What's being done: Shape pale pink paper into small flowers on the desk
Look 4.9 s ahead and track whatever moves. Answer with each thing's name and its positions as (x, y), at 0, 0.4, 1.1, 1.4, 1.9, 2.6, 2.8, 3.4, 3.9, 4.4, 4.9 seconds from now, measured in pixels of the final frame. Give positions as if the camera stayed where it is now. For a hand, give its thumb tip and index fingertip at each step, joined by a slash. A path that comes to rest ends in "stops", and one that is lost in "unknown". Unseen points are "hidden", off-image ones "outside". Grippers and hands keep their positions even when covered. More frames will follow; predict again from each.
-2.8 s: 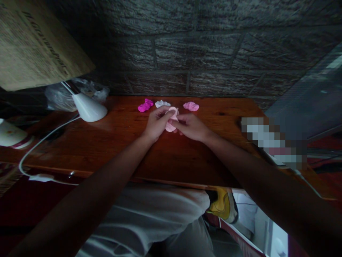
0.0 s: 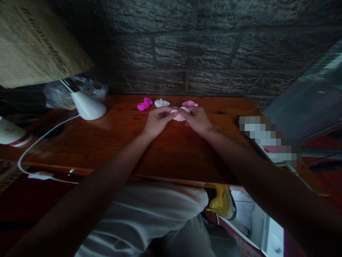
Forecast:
pale pink paper flower: (180, 114) (179, 115) (178, 115) (174, 116) (170, 118) (175, 113) (176, 114) (179, 116) stops
left hand: (180, 113)/(177, 112) (180, 115)/(178, 115) (177, 114)/(176, 113) (175, 110)/(174, 110) (171, 105)/(169, 107) (175, 109)/(171, 109) (179, 112)/(174, 111) (181, 116)/(178, 115) (182, 116)/(180, 117) (180, 118)/(178, 118) (178, 118)/(177, 115)
right hand: (176, 109)/(177, 117) (177, 110)/(180, 119) (175, 109)/(178, 119) (174, 115)/(176, 122) (171, 119)/(174, 127) (176, 109)/(176, 117) (178, 110)/(178, 118) (179, 113)/(174, 115) (180, 112)/(176, 111) (176, 110)/(174, 114) (174, 109)/(174, 114)

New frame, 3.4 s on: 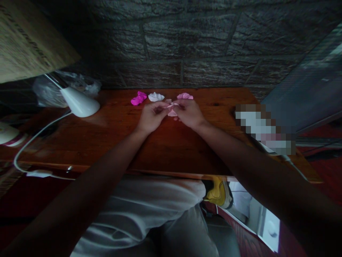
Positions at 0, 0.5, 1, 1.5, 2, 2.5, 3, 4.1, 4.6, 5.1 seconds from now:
right hand: (173, 106)/(168, 109) (174, 105)/(169, 105) (170, 103)/(168, 107) (168, 102)/(167, 107) (167, 104)/(167, 107) stops

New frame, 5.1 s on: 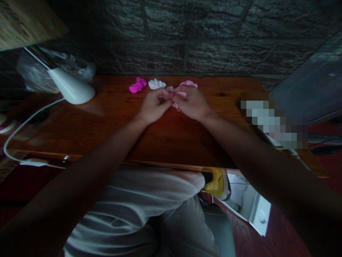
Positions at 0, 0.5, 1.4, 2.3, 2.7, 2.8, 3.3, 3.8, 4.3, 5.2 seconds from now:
left hand: (175, 101)/(171, 101) (175, 100)/(171, 101) (176, 93)/(170, 97) (178, 96)/(172, 102) (179, 96)/(174, 104) (179, 96)/(174, 105) (178, 96)/(175, 105) stops
right hand: (169, 94)/(168, 97) (168, 93)/(168, 97) (169, 87)/(174, 92) (166, 89)/(170, 96) (166, 88)/(166, 93) (166, 88)/(166, 93) (169, 89)/(168, 95) (169, 87)/(168, 93) (168, 87)/(167, 94) (169, 90)/(167, 95)

